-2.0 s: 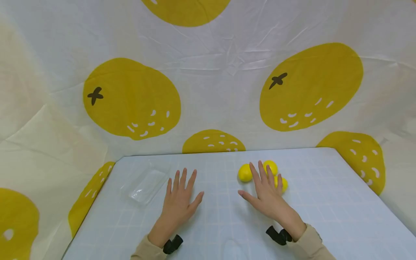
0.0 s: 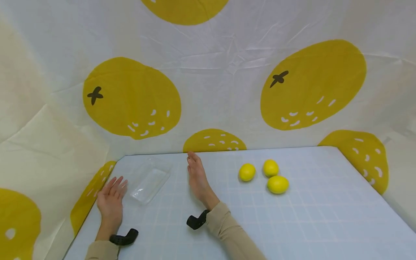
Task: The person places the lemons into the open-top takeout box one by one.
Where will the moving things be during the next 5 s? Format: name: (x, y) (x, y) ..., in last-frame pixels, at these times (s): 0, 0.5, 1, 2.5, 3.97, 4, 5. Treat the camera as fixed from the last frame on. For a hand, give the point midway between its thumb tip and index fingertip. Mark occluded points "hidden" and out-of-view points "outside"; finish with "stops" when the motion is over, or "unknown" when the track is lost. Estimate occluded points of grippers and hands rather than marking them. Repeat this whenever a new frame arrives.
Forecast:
clear plastic takeout box: (147, 183) (147, 183) (150, 183) (161, 186) (191, 189) (191, 189) (217, 190)
left hand: (107, 182) (119, 183) (125, 184) (139, 187) (173, 192) (174, 192) (200, 193)
right hand: (189, 158) (175, 167) (172, 172) (177, 176) (206, 177) (206, 177) (229, 187)

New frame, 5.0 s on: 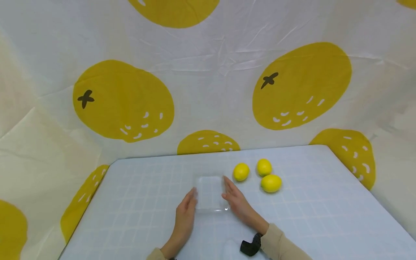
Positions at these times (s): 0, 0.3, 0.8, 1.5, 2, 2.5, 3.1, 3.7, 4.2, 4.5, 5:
right hand: (223, 187) (224, 187) (226, 185) (230, 185) (241, 168) (237, 167) (234, 171) (234, 172) (232, 173) (235, 172) (237, 164)

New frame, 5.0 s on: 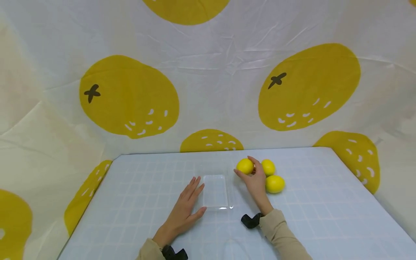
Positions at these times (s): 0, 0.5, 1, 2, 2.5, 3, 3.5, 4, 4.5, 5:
yellow lemon: (245, 167) (233, 162) (214, 173) (210, 178) (211, 179) (210, 178) (209, 178) (211, 180) (217, 182) (218, 183)
right hand: (242, 164) (229, 159) (208, 172) (207, 179) (206, 179) (206, 178) (206, 177) (208, 180) (214, 180) (234, 172)

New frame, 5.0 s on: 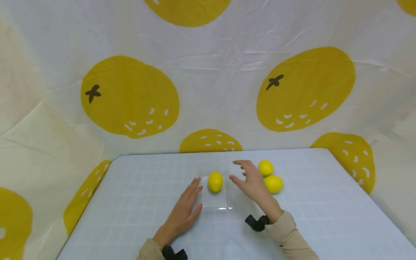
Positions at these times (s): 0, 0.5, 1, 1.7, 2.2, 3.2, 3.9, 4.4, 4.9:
yellow lemon: (273, 184) (273, 184) (273, 184) (270, 188) (270, 188) (264, 191) (259, 191) (259, 191) (251, 180)
right hand: (232, 171) (267, 168) (273, 181) (269, 187) (268, 188) (262, 191) (257, 192) (257, 192) (248, 181)

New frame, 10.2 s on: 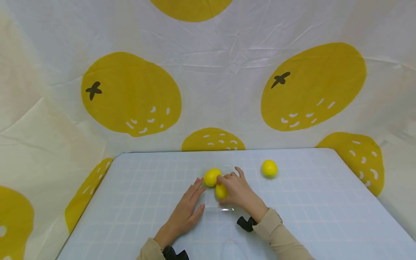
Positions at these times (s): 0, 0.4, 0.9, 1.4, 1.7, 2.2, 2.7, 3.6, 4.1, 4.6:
yellow lemon: (270, 168) (270, 168) (270, 168) (270, 168) (270, 168) (270, 168) (269, 169) (269, 170) (264, 165) (248, 160)
right hand: (218, 197) (219, 195) (217, 193) (231, 181) (257, 165) (269, 163) (268, 168) (266, 171) (262, 165) (247, 160)

